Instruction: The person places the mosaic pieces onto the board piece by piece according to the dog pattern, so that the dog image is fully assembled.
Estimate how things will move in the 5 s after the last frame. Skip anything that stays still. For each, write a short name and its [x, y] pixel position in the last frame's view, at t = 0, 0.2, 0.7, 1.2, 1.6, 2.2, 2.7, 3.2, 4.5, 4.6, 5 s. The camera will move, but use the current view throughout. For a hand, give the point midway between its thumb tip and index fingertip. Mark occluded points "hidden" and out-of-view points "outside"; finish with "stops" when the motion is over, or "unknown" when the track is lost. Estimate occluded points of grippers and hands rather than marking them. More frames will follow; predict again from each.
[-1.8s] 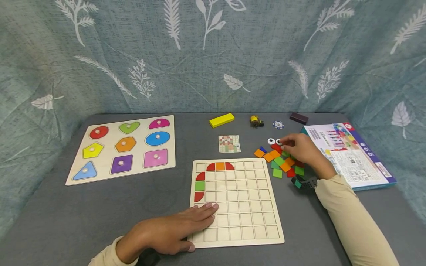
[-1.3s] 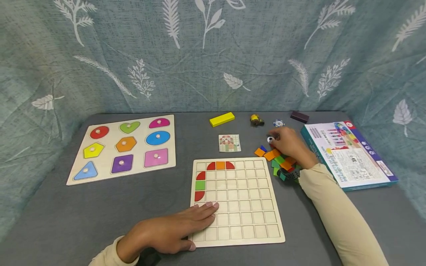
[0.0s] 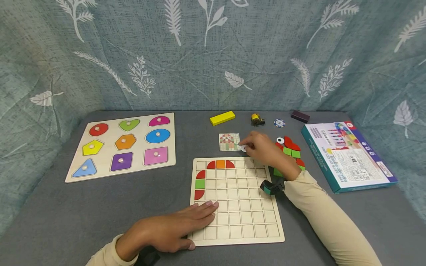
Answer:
white round eye piece: [244, 149] [236, 151] [222, 163] [213, 170] [210, 174] stops
red quarter-circle tile: [288, 140] [288, 140] [288, 140] [288, 140] [288, 140] [288, 140] [288, 140] [288, 140] [288, 141] [288, 141] [271, 140]
right hand: [233, 146] [225, 150] [212, 161] [204, 167] [201, 171] [219, 156] [253, 143] [275, 137] [276, 140] [275, 139] [258, 140]

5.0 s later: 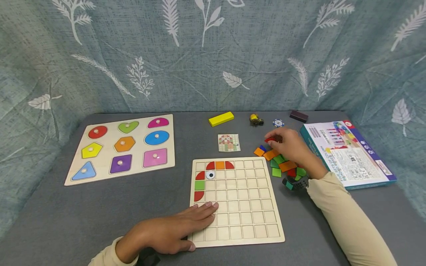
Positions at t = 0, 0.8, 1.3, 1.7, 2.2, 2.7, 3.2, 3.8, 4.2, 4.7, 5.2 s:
red quarter-circle tile: [270, 140] [227, 168] [213, 181] [211, 184] stops
red quarter-circle tile: [276, 147] [276, 147] [276, 147] [276, 147] [276, 147] [276, 147] [276, 147] [277, 145] [273, 144] [271, 146] [255, 150]
right hand: [257, 140] [218, 165] [205, 177] [201, 182] [205, 177] [239, 159] [265, 147] [265, 143] [263, 144] [260, 145] [245, 149]

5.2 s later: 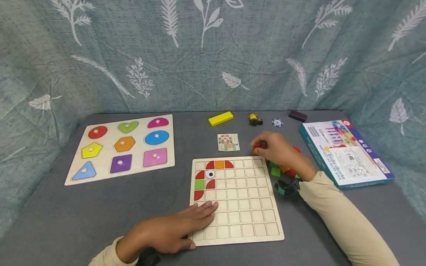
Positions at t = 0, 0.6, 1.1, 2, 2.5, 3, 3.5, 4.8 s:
red quarter-circle tile: [255, 149] [232, 170] [215, 188] [210, 194] stops
right hand: [244, 149] [224, 166] [206, 182] [201, 189] [215, 176] [238, 163] [259, 150] [269, 149]

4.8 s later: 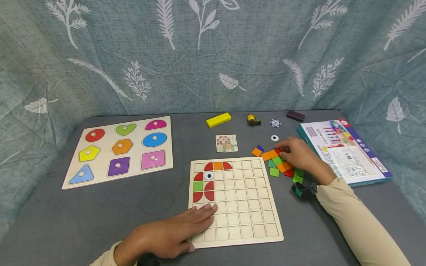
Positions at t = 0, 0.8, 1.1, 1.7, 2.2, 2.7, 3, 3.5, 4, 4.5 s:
small red triangle tile: [278, 151] [277, 147] [267, 147] [244, 157] [226, 168] [218, 175] stops
right hand: [267, 150] [265, 148] [256, 148] [235, 156] [218, 166] [208, 173] [210, 172] [215, 169] [238, 159] [262, 147]

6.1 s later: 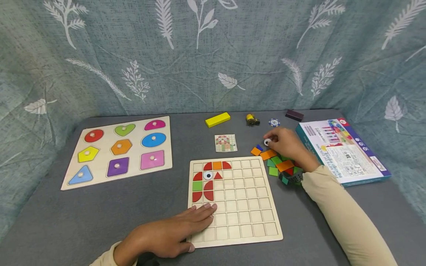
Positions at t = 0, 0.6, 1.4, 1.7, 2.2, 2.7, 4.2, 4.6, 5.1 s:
white round eye piece: [268, 142] [251, 153] [234, 168] [227, 174] stops
red quarter-circle tile: [284, 147] [284, 147] [284, 147] [284, 147] [284, 147] [284, 147] [283, 146] [282, 145] [255, 155]
right hand: [256, 141] [241, 151] [224, 165] [218, 171] [218, 172] [234, 160] [269, 145] [269, 140] [245, 153]

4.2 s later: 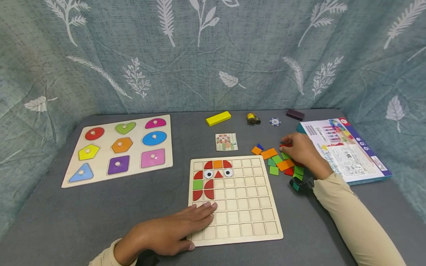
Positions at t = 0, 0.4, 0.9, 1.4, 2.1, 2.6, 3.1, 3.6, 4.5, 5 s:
red quarter-circle tile: [284, 146] [283, 144] [256, 154] [236, 167] [229, 182] stops
red quarter-circle tile: [293, 148] [293, 148] [293, 148] [293, 148] [293, 148] [293, 148] [293, 148] [293, 148] [284, 146] [281, 147]
right hand: [270, 144] [270, 139] [245, 152] [226, 165] [219, 179] [221, 176] [248, 161] [268, 150] [269, 145] [266, 145]

